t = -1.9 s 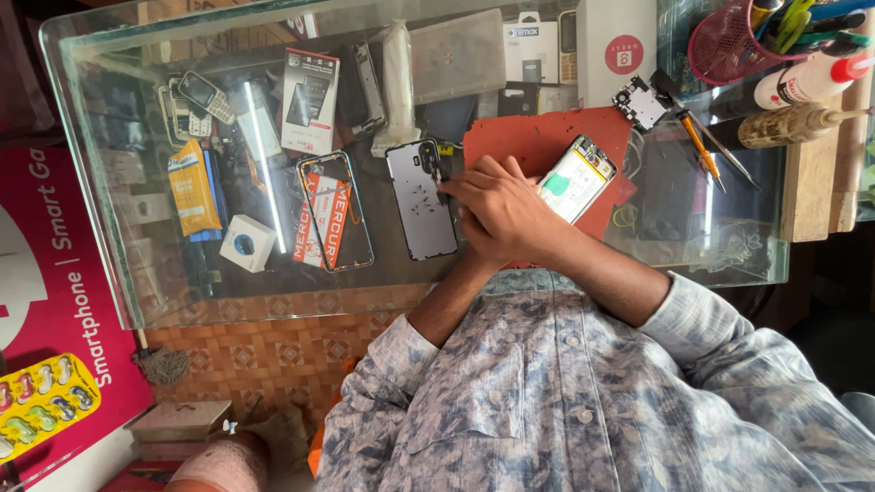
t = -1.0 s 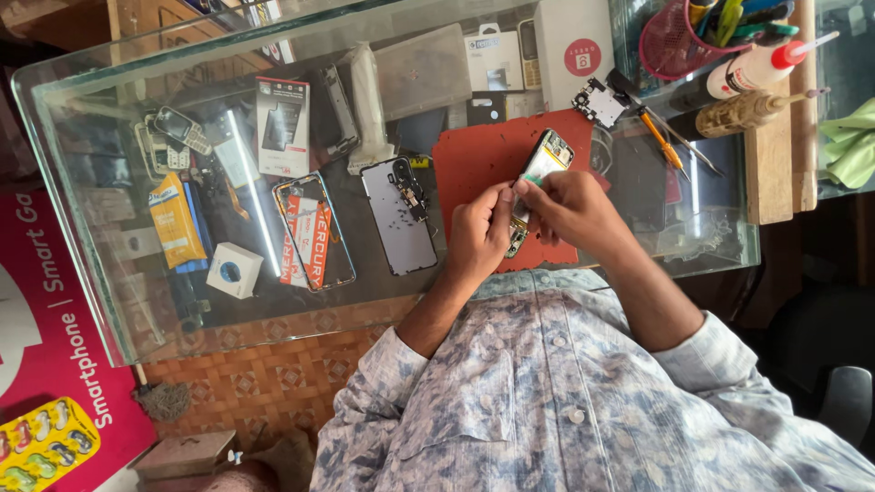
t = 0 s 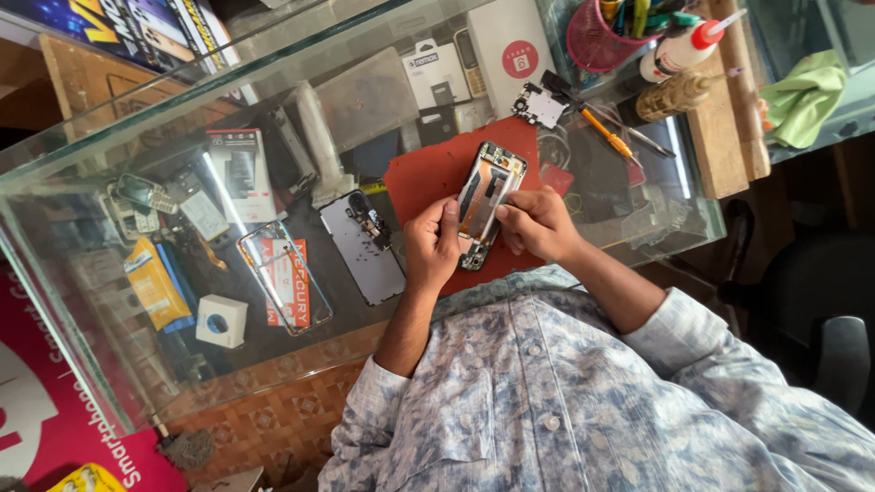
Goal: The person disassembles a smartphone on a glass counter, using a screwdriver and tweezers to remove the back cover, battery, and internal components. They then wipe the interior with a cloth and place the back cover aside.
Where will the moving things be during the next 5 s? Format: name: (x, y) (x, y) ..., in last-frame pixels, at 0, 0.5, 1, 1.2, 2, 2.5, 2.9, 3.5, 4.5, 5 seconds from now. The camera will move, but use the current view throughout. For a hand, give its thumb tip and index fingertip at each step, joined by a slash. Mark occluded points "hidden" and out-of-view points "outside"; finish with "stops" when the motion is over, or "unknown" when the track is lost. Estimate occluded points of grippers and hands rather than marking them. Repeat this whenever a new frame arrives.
opened smartphone body: (484, 205) (464, 197) (470, 202) (481, 209) (452, 248) (459, 224) (471, 222) (464, 220) (458, 205) (458, 205)
white phone battery with yellow edges: (506, 202) (508, 197) (521, 200) (527, 207) (521, 160) (517, 167) stops
metal tweezers: (638, 135) (638, 135) (638, 135) (638, 135) (638, 135) (638, 135) (638, 135) hidden hidden (573, 143)
left hand: (453, 205)/(467, 199) (446, 215)/(453, 202) (428, 212)/(447, 207) (435, 212)/(456, 214) (409, 216)/(440, 225) (410, 153)/(447, 174) (435, 204)/(421, 175) (432, 199)/(413, 180) (482, 279)/(434, 188) (490, 273)/(434, 194)
right hand: (501, 209)/(515, 233) (513, 205)/(524, 193) (520, 195)/(505, 188) (530, 203)/(507, 192) (524, 177)/(501, 153) (498, 227)/(488, 212) (555, 184)/(556, 180) (580, 144)/(593, 130) (603, 112)/(613, 111) (576, 132)/(562, 127)

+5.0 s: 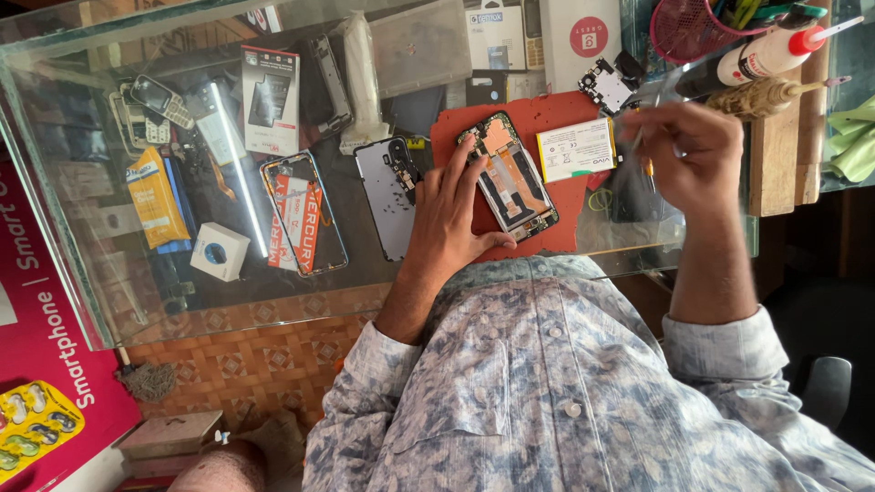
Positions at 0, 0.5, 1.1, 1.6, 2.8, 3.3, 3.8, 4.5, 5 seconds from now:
metal tweezers: (643, 134) (565, 213) (555, 201) (629, 190) (695, 158) stops
small round metal holder: hidden hidden hidden hidden hidden hidden (792, 89) (669, 229) (750, 220)
thin metal blade: hidden hidden hidden hidden hidden hidden hidden (648, 204) (573, 180)
left hand: (520, 253)/(480, 159) (526, 241)/(479, 164) (525, 241)/(489, 162) (524, 241)/(495, 156) (512, 241)/(482, 157) (511, 247)/(481, 164) (511, 239)/(482, 159) (643, 224)/(685, 198) (559, 188)/(572, 183)
right hand: (649, 124)/(636, 115) (529, 195)/(524, 180) (520, 180)/(517, 166) (629, 158)/(610, 129) (766, 75)/(698, 75) (756, 5)/(764, 6) (828, 89)/(815, 89) (665, 207)/(659, 211) (786, 206)/(755, 204)

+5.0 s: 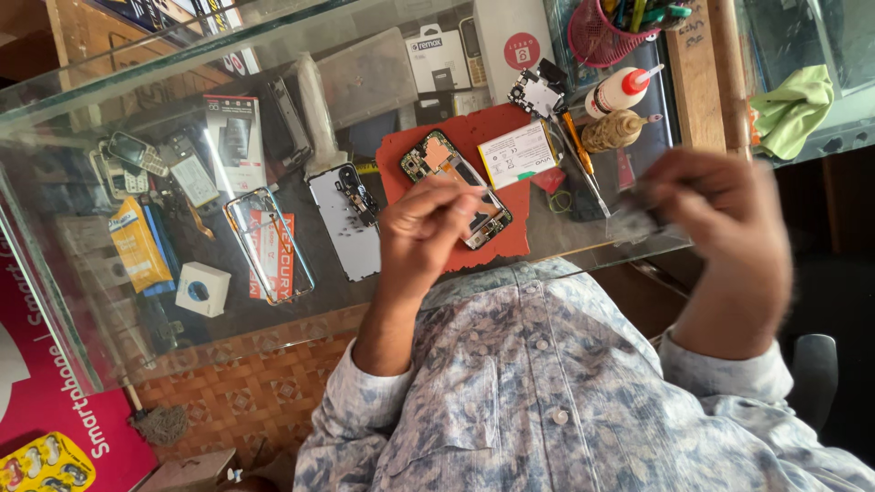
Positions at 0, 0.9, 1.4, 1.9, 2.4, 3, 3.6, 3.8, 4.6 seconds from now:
small round metal holder: (634, 215) (674, 37) (674, 37) (674, 37) (674, 37) (674, 37) hidden hidden hidden
thin metal blade: (479, 194) (492, 222) (505, 231) (482, 168) (479, 169) (492, 182) (505, 195) (507, 199) hidden
left hand: (466, 203)/(478, 197) (484, 231)/(491, 229) (508, 240)/(516, 242) (468, 199)/(456, 175) stops
right hand: (678, 196)/(654, 197) (762, 90)/(753, 93) (511, 221)/(512, 220) (492, 173)/(487, 158) (484, 175)/(486, 173) (496, 192)/(497, 185) (513, 211)/(511, 204) (515, 215)/(515, 209) (506, 200)/(509, 196)

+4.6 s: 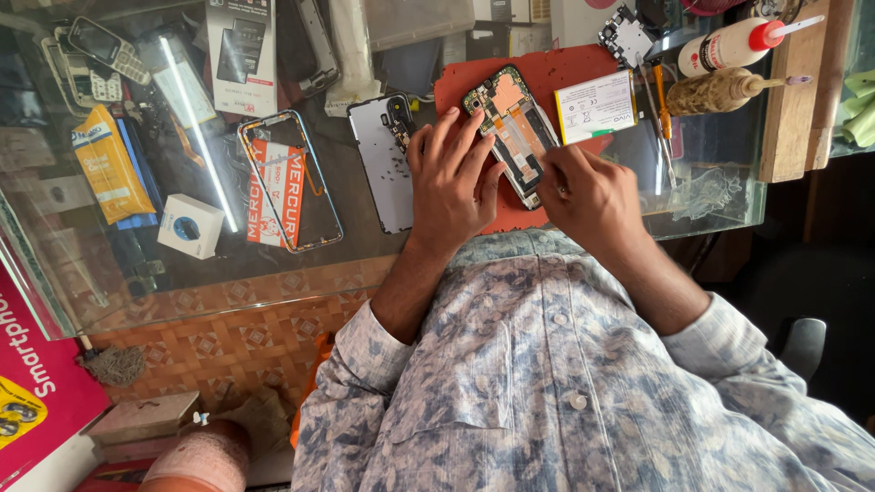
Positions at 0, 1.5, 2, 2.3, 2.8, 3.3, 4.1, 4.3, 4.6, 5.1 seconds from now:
right hand: (547, 170)/(551, 166) (527, 179)/(528, 168) (533, 193)/(534, 183) (531, 198)/(534, 187) (540, 205)/(544, 202) (551, 187)/(552, 185) (517, 137)/(523, 130) (517, 138)/(524, 131) (519, 146)/(531, 142) (527, 144)/(527, 135)

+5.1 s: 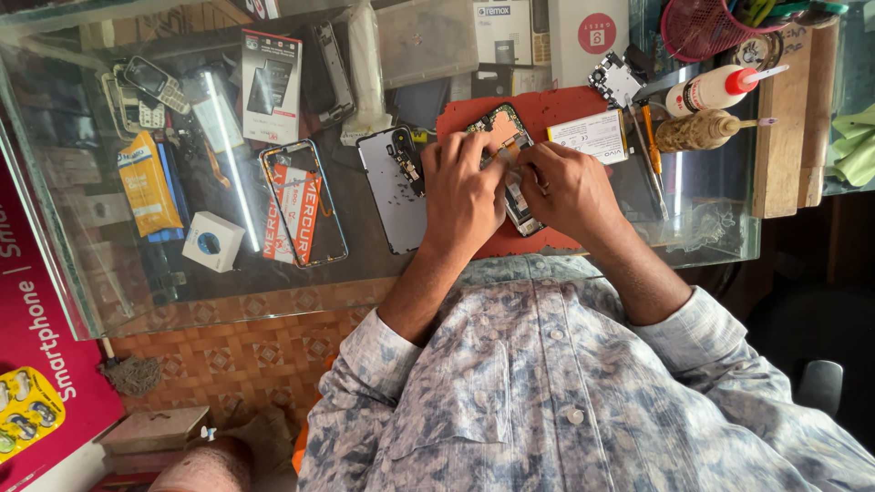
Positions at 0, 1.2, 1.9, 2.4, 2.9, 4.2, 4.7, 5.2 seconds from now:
clear plastic film strip: (509, 172) (520, 191) (524, 199) (527, 201) (529, 207) (526, 215) stops
left hand: (500, 177)/(501, 166) (517, 185)/(506, 188) (525, 193)/(515, 196) (528, 195)/(519, 199) (530, 205)/(525, 206) (520, 224)/(513, 224) (517, 229)/(515, 225) (514, 234)/(511, 228)
right hand: (525, 171)/(524, 162) (559, 153)/(555, 159) (561, 155)/(558, 159) (562, 157)/(559, 161) (562, 157)/(558, 161) (553, 161)/(550, 165) stops

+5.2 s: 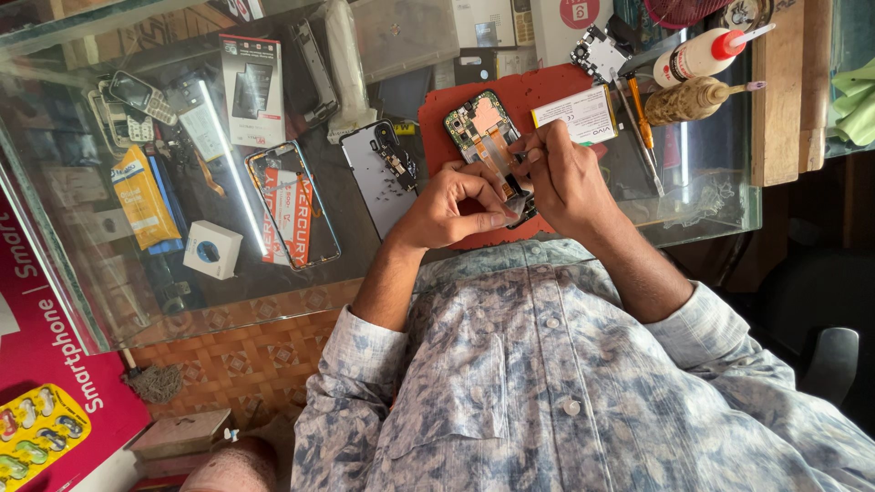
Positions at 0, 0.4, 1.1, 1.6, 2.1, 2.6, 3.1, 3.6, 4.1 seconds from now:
opened smartphone body: (495, 154) (495, 154) (495, 154) (495, 154) (495, 154) (495, 154) (495, 154) (495, 168) (484, 171)
clear plastic film strip: (515, 206) (513, 211) (502, 217) (489, 186) hidden hidden hidden hidden hidden
left hand: (505, 224)/(502, 217) (501, 228)/(497, 224) (489, 228)/(485, 228) (457, 191)/(445, 197) (321, 159)/(349, 194) (350, 83)/(382, 104) (397, 28)/(388, 77) (416, 105)/(413, 85) (439, 166)/(457, 139)
right hand: (538, 146)/(536, 151) (537, 146)/(534, 151) (539, 149)/(535, 154) (542, 155)/(535, 156) (638, 153)/(642, 151) (828, 69)/(828, 41) (602, 178)/(595, 171) (493, 220)/(538, 139) (492, 228)/(521, 147)

